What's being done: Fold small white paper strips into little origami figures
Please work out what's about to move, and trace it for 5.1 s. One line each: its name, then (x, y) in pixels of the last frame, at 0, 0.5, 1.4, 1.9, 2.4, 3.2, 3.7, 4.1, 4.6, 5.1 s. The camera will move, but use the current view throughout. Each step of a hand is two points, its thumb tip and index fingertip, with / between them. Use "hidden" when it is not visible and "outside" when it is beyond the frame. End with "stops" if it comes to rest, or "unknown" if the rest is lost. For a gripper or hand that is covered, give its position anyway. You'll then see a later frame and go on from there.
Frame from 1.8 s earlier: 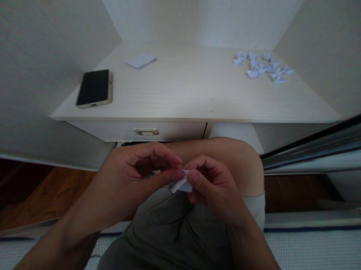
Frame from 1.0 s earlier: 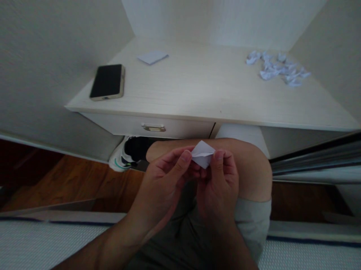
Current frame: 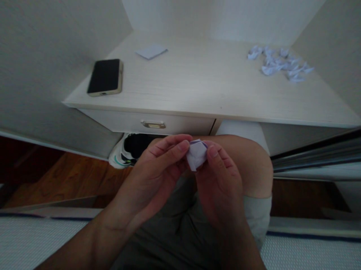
small white folded origami paper: (197, 154) (199, 150) (194, 161) (197, 154) (198, 152) (196, 153) (191, 167) (187, 165) (185, 171) (184, 170)
left hand: (192, 143)/(191, 139) (200, 161)/(192, 143) (193, 161)/(200, 151) (199, 164)/(198, 137) (196, 160)/(192, 137) (191, 160)/(202, 149) (194, 166)/(206, 157) (187, 166)/(194, 150) (183, 170)/(189, 167) (182, 167)/(188, 164)
right hand: (211, 147)/(204, 150) (212, 147)/(214, 147) (201, 166)/(195, 152) (209, 155)/(206, 146) (196, 162)/(205, 147) (197, 164)/(203, 153) (193, 176)/(195, 155) (184, 174)/(186, 157) (187, 165)/(189, 170) (187, 166)/(189, 169)

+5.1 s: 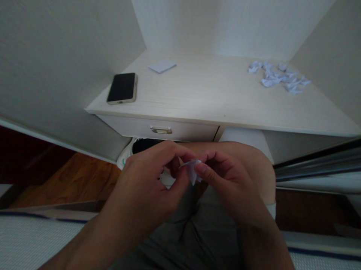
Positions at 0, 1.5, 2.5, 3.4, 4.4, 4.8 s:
small white folded origami paper: (192, 170) (199, 167) (203, 161) (201, 170) (193, 189) (195, 191)
left hand: (190, 168)/(195, 165) (197, 165)/(199, 163) (198, 165)/(198, 153) (197, 174)/(200, 158) (189, 196)/(195, 179) (187, 196)/(192, 179)
right hand: (195, 166)/(196, 169) (204, 162)/(205, 164) (214, 157)/(209, 161) (211, 171)/(206, 180) (202, 187)/(199, 191) (196, 204)/(201, 191)

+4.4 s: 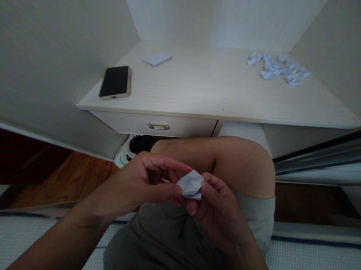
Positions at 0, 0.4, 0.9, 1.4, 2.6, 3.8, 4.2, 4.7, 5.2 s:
small white folded origami paper: (191, 184) (194, 186) (195, 184) (195, 183) (184, 185) (183, 190) (184, 190) (183, 187) (182, 190)
left hand: (187, 192)/(193, 174) (185, 192)/(189, 174) (190, 196)/(195, 178) (191, 190)/(193, 174) (189, 184)/(185, 175) (186, 188)/(186, 182) (186, 185)/(187, 182) (187, 183)/(181, 179) (188, 191)/(186, 182)
right hand: (200, 182)/(197, 187) (194, 199)/(199, 186) (192, 197)/(200, 187) (188, 188)/(195, 183) (189, 178)/(183, 186) (185, 182)/(183, 192) (186, 183)/(182, 190) (186, 183)/(180, 184) (187, 186)/(182, 186)

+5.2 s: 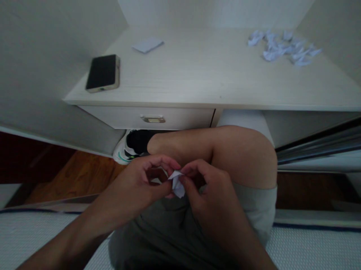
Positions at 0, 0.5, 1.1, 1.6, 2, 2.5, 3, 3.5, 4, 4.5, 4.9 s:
small white folded origami paper: (178, 183) (176, 180) (177, 175) (182, 183) (191, 180) (192, 187) (194, 188) (192, 197) (191, 202) (184, 199) (189, 181)
left hand: (184, 184)/(182, 175) (187, 183)/(184, 173) (186, 178)/(184, 166) (190, 193)/(192, 191) (192, 193)/(203, 195) (192, 189)/(202, 192) (197, 188)/(198, 193) (198, 191)/(200, 200) (195, 197)/(198, 208) (193, 188)/(196, 205) (189, 189)/(195, 180)
right hand: (183, 179)/(178, 179) (182, 183)/(180, 183) (191, 185)/(175, 189) (197, 189)/(185, 198) (202, 188)/(194, 197) (206, 191)/(193, 201) (203, 190)/(199, 194) (204, 198)/(197, 208) (206, 205)/(195, 214) (201, 195)/(192, 209) (203, 183)/(200, 195)

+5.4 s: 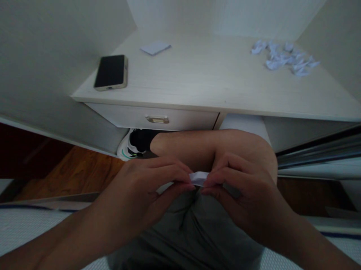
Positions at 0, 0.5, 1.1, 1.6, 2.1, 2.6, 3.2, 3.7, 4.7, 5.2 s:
small white folded origami paper: (199, 178) (201, 177) (198, 182) (200, 174) (200, 174) (199, 174) (201, 175) (204, 176) (201, 165) (203, 170)
left hand: (191, 183)/(193, 188) (179, 186)/(193, 184) (187, 184)/(198, 182) (191, 175)/(199, 178) (192, 175)/(199, 181) (189, 175)/(197, 180) (199, 180)/(206, 179) (199, 179)/(213, 183) (200, 168)/(199, 167) (200, 171)/(198, 173)
right hand: (207, 185)/(208, 195) (206, 189)/(204, 186) (200, 195)/(194, 184) (206, 183)/(207, 184) (208, 181)/(205, 181) (205, 181)/(203, 177) (206, 185)/(202, 182) (204, 186)/(203, 187) (205, 170)/(203, 172) (208, 173)/(211, 182)

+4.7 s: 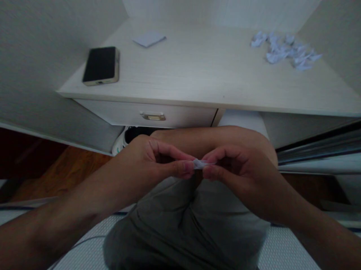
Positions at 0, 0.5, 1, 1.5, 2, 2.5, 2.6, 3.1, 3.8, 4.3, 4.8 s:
small white folded origami paper: (199, 164) (201, 169) (202, 177) (199, 181) (193, 166) (188, 171) (189, 170) (187, 165) (184, 172) (186, 178) (190, 178)
left hand: (198, 167)/(196, 166) (198, 171)/(195, 172) (193, 180)/(200, 188) (199, 186)/(191, 187) (203, 175)/(194, 153) (196, 174)/(190, 164) (195, 172)/(188, 161) (193, 166)/(192, 158) (185, 165)/(187, 163) (191, 183)/(193, 181) (188, 181)/(191, 180)
right hand: (203, 169)/(200, 172) (206, 172)/(210, 182) (212, 186)/(210, 193) (201, 191)/(208, 195) (199, 180)/(208, 192) (196, 183)/(207, 197) (195, 183)/(208, 195) (196, 174)/(196, 186) (197, 179)/(192, 187) (198, 184)/(196, 192) (195, 183)/(199, 184)

